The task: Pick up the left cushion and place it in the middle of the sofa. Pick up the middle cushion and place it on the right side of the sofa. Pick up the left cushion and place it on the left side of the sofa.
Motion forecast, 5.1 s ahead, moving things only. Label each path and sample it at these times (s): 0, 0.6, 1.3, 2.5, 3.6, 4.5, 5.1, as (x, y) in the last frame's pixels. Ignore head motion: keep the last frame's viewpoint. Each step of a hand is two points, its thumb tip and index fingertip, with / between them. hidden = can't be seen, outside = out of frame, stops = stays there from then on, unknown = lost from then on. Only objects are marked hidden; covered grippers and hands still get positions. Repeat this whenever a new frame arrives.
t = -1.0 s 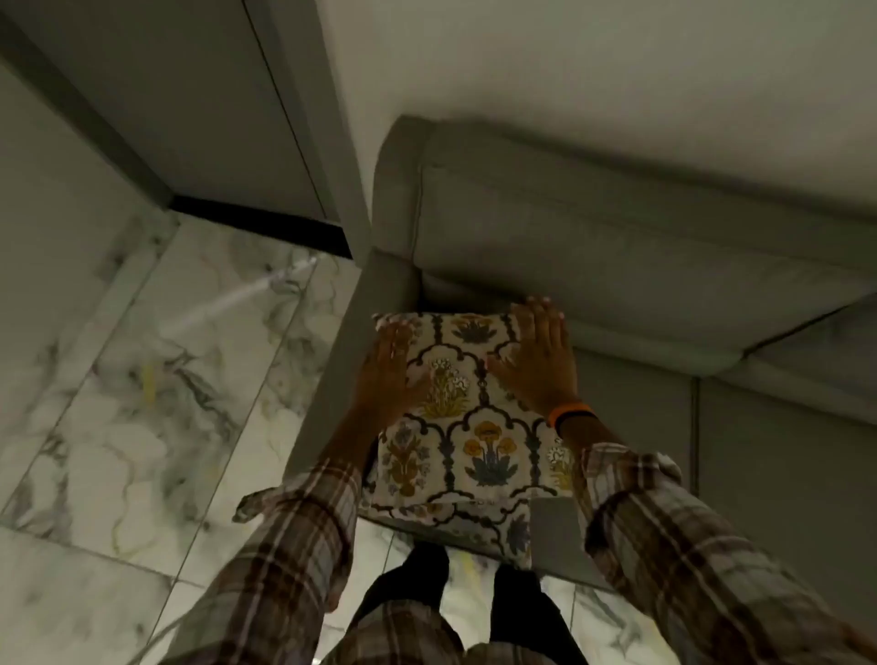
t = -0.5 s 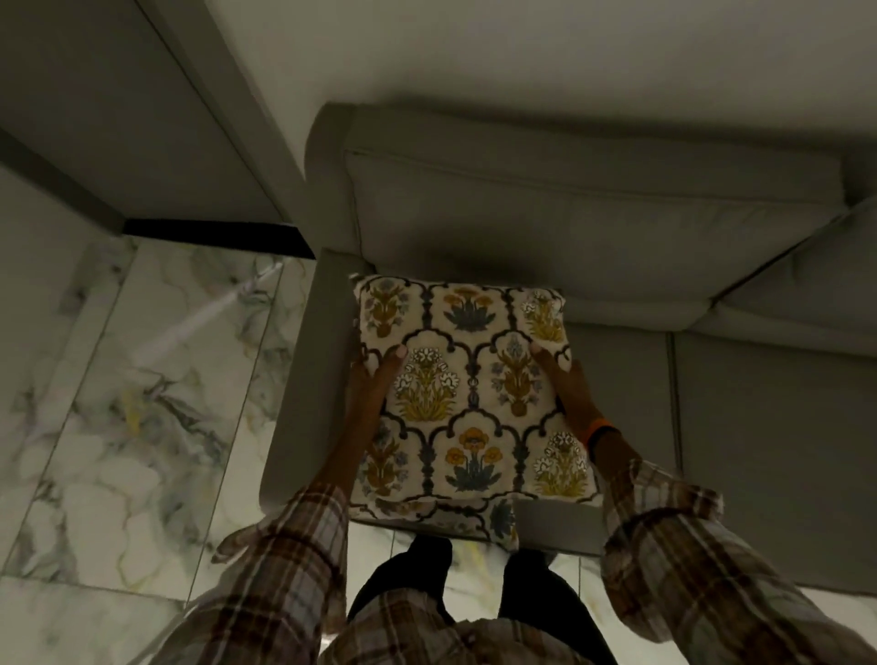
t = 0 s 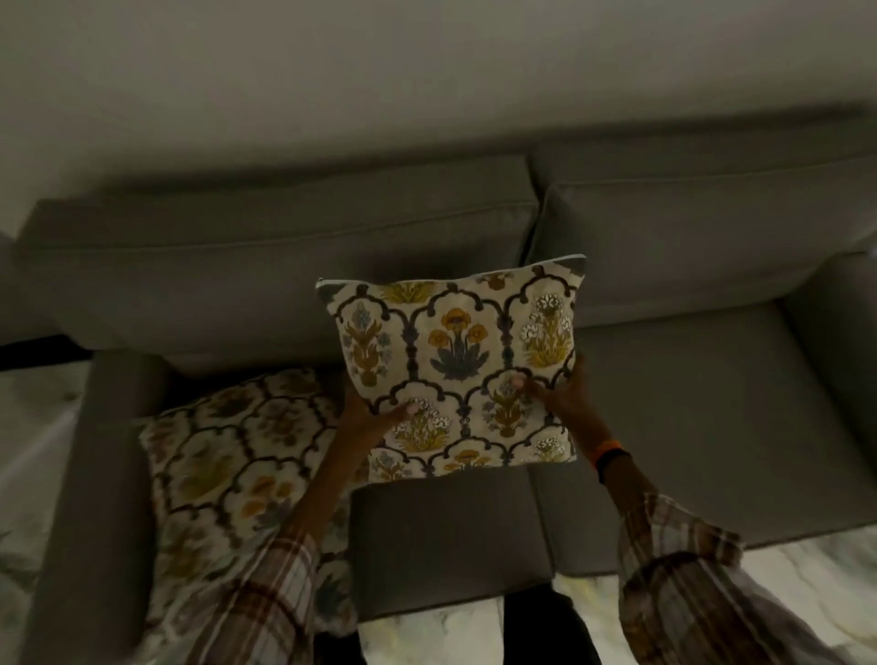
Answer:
floral patterned cushion: (456, 373) (509, 338) stops
floral patterned cushion: (240, 463) (240, 463) (271, 461) (554, 431) (798, 312) hidden hidden
floral patterned cushion: (199, 603) (199, 603) (199, 603) (199, 603) (199, 603) (199, 603) (230, 497)
left hand: (418, 409)/(372, 368) (472, 378)/(439, 351) (250, 427)/(208, 411) (559, 484)/(510, 445) (764, 350)/(724, 311) (350, 481)/(331, 442) (214, 478)/(174, 479)
right hand: (521, 390)/(541, 347) (558, 364)/(587, 324) (317, 414)/(355, 392) (612, 468)/(643, 430) (825, 325)/(862, 318) (375, 468)/(399, 442) (275, 474)/(313, 451)

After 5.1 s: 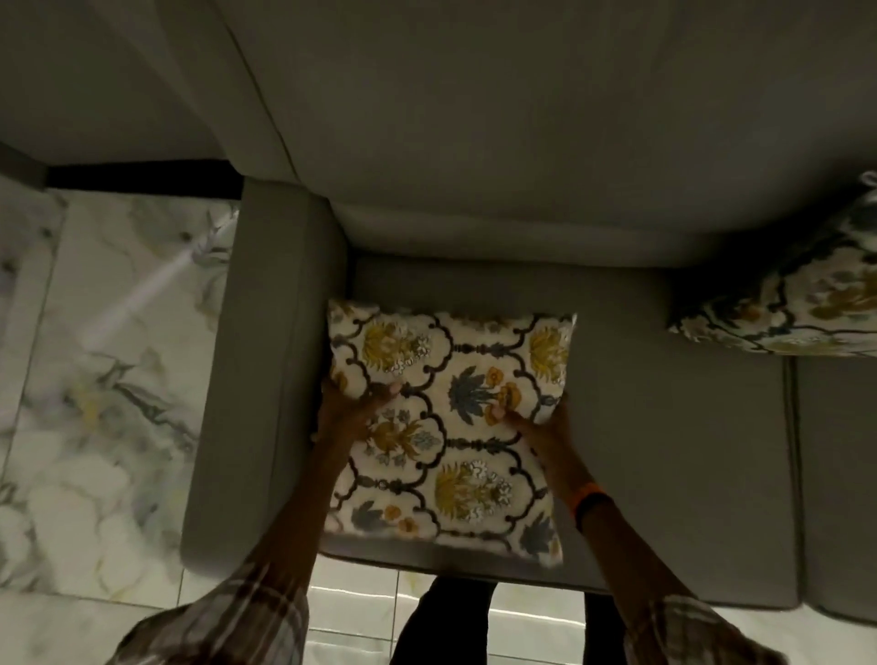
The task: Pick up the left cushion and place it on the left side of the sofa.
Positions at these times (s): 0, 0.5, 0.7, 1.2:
floral patterned cushion: (445, 428) (438, 255) (439, 261) (427, 257)
left hand: (404, 388)/(336, 370) (386, 281)/(341, 250) (387, 288)/(346, 268) (598, 412)/(552, 355)
right hand: (492, 406)/(524, 380) (487, 296)/(532, 245) (485, 302)/(557, 249) (644, 392)/(702, 349)

